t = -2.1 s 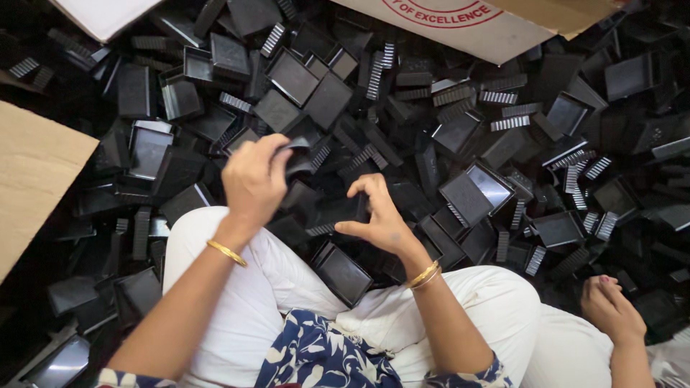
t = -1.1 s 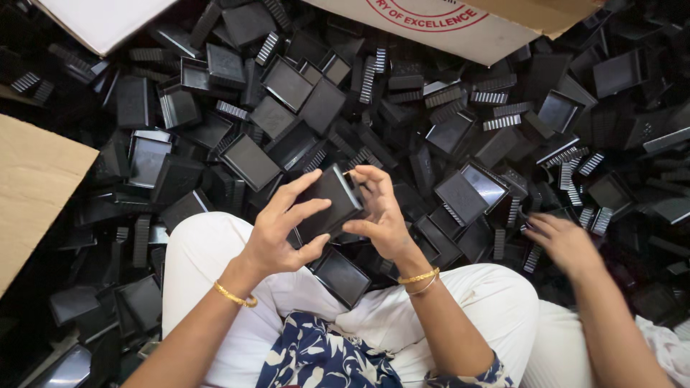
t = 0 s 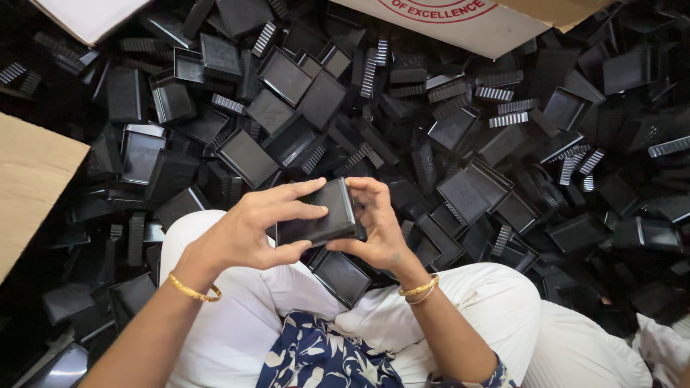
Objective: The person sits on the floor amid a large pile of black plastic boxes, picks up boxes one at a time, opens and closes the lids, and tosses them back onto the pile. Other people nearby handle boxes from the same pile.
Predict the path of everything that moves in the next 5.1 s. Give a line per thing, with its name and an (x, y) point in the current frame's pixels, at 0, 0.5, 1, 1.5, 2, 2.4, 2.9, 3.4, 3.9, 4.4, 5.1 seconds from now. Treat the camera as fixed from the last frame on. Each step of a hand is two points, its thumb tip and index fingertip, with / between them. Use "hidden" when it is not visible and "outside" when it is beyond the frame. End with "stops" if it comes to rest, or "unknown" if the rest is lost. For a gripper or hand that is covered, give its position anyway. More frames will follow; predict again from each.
black plastic box lid: (318, 212) (325, 213) (331, 197) (339, 88) hidden hidden hidden hidden hidden hidden hidden
black plastic box base: (347, 221) (347, 221) (337, 201) (344, 100) hidden hidden hidden hidden hidden hidden hidden
black plastic box lid: hidden hidden hidden hidden hidden hidden (57, 294) (93, 301) (239, 121) (330, 184) (336, 213)
black plastic box base: hidden hidden hidden hidden hidden hidden (307, 203) (312, 191) (390, 154) (354, 183) (347, 212)
left hand: (305, 249)/(325, 212) (309, 247)/(330, 213) (313, 207)/(303, 179) (298, 78)/(290, 37) outside (96, 286)/(54, 294) (130, 257)/(102, 253) (105, 264)/(86, 256) (280, 118)/(230, 73) (373, 220)/(326, 139) (371, 272)/(343, 164)
right hand: (328, 247)/(350, 182) (334, 248)/(355, 179) (354, 208)/(352, 176) (331, 215)/(338, 182) (300, 253)/(288, 228) (307, 244)/(294, 212) (315, 228)/(326, 185) (316, 218)/(332, 176) (389, 175)/(379, 159) (331, 235)/(361, 160) (333, 224)/(352, 167)

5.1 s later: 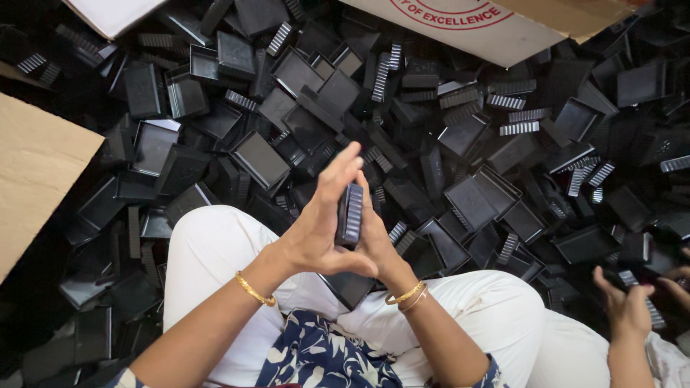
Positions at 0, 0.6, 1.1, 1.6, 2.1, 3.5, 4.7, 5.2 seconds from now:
black plastic box lid: (344, 213) (346, 200) outside hidden hidden hidden hidden hidden
black plastic box base: (354, 213) (346, 204) (238, 8) hidden hidden hidden hidden hidden
black plastic box lid: hidden hidden hidden hidden (259, 136) (324, 193) (339, 182) outside
black plastic box base: hidden hidden hidden hidden (323, 196) (348, 192) (340, 186) outside
left hand: (375, 273)/(353, 166) (330, 217)/(326, 188) (303, 19)/outside unknown
right hand: (339, 225)/(361, 169) (370, 203)/(370, 179) (324, 228)/(333, 197) (308, 242)/(336, 217) (321, 221)/(339, 193) (351, 210)/(360, 171) (355, 194)/(363, 177) (341, 215)/(353, 185)

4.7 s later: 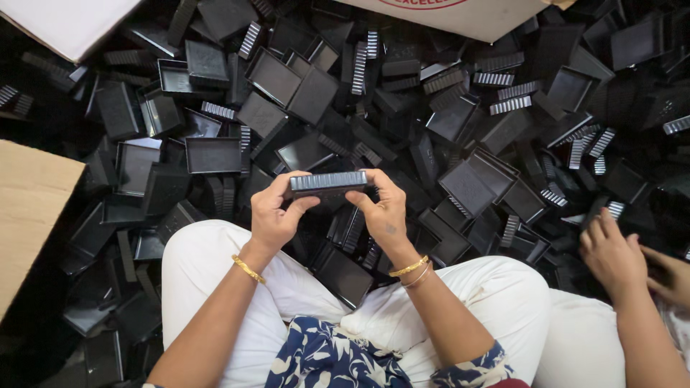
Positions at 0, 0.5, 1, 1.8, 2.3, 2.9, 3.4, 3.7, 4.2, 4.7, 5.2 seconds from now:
black plastic box lid: (328, 181) outside hidden hidden hidden hidden hidden hidden hidden hidden hidden
black plastic box base: (329, 185) outside hidden hidden hidden hidden hidden hidden hidden hidden hidden
black plastic box lid: hidden hidden hidden (298, 162) (323, 190) (342, 194) (337, 180) (329, 173) hidden hidden hidden
black plastic box base: hidden hidden (339, 194) (338, 198) (349, 188) (350, 195) (337, 187) (331, 180) hidden hidden hidden
left hand: (315, 195)/(307, 174) (225, 10)/outside unknown
right hand: (347, 192)/(353, 173) (336, 214)/(345, 182) (346, 245)/(344, 203) (336, 217)/(347, 182) (341, 203)/(354, 157) (366, 179)/(368, 156) (354, 187)/(354, 170) (342, 192)/(348, 170) (309, 258)/(288, 244) (316, 256)/(313, 238) (314, 242)/(310, 234)

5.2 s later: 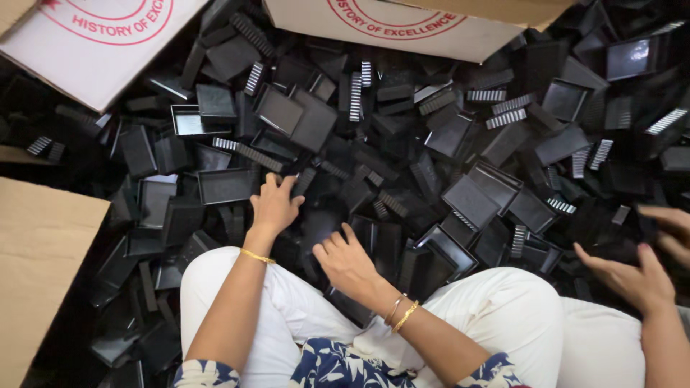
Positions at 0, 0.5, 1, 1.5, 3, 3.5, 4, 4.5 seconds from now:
black plastic box lid: hidden (295, 182) (340, 219) (341, 222) (368, 235) (369, 234) (356, 223) (339, 211)
black plastic box base: hidden (332, 215) (357, 230) (353, 220) (376, 233) (372, 237) (362, 224) (344, 213)
left hand: (306, 196)/(296, 172) (308, 181)/(294, 174) (348, 227)/(332, 215) (356, 238)/(346, 205) (375, 267)/(372, 230) (360, 254)/(349, 225) (363, 254)/(345, 214) (338, 233)/(325, 215)
right hand: (327, 263)/(323, 255) (331, 253)/(326, 244) (373, 208)/(361, 201) (374, 215)/(362, 197) (416, 189)/(389, 179) (429, 195)/(391, 206) (375, 197)/(364, 188) (347, 223)/(348, 183)

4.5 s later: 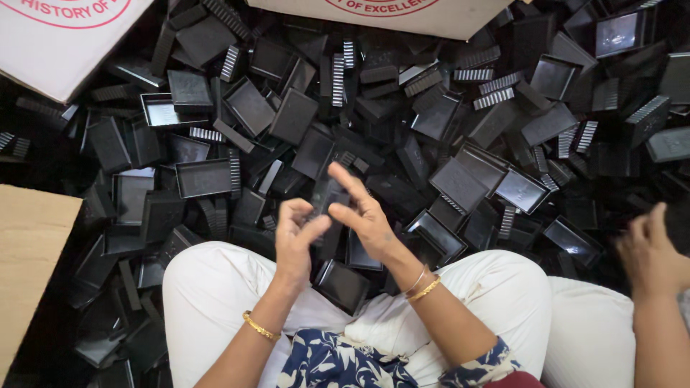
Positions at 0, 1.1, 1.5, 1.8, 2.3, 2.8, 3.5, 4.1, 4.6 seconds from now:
black plastic box lid: (326, 198) (344, 209) (326, 208) (326, 203) outside hidden hidden hidden hidden
black plastic box base: (331, 200) (348, 212) (329, 212) (330, 207) (166, 4) hidden hidden hidden hidden
black plastic box lid: hidden hidden hidden hidden hidden hidden hidden (285, 167) (326, 188)
black plastic box base: hidden hidden hidden hidden hidden hidden (355, 161) (360, 158) (348, 178)
left hand: (326, 221)/(311, 204) (355, 247)/(331, 202) (320, 226)/(308, 202) (322, 225)/(309, 197) (174, 46)/(63, 2) outside (268, 166)/(255, 147) (257, 160)/(265, 155) (320, 189)/(319, 171)
right hand: (334, 211)/(334, 169) (361, 180)/(349, 168) (349, 197)/(346, 181) (351, 192)/(349, 179) (327, 241)/(332, 201) (329, 248)/(328, 204) (386, 163)/(380, 146) (387, 169)/(374, 163) (338, 222)/(354, 151)

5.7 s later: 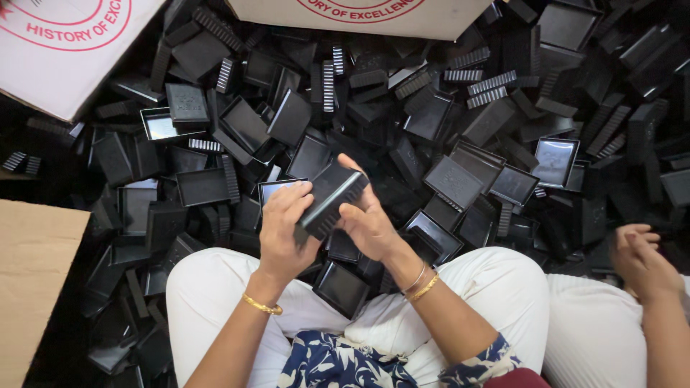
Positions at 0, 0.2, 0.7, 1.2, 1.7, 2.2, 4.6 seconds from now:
black plastic box lid: (328, 197) (322, 193) (309, 143) hidden hidden hidden hidden
black plastic box base: (336, 204) (327, 197) (311, 149) hidden hidden hidden hidden
black plastic box lid: (278, 194) (278, 194) (278, 194) (278, 194) (295, 209) (277, 165) hidden
left hand: (328, 225)/(309, 194) (314, 211)/(301, 188) (287, 143)/(281, 115) (277, 47)/(275, 40) (288, 188)/(279, 183) (283, 176)/(268, 169) (295, 57)/(294, 52)
right hand: (342, 207)/(343, 159) (334, 207)/(340, 163) (330, 226)/(334, 190) (358, 240)/(349, 229) (360, 243)/(344, 222) (331, 216)/(341, 171) (353, 229)/(340, 190)

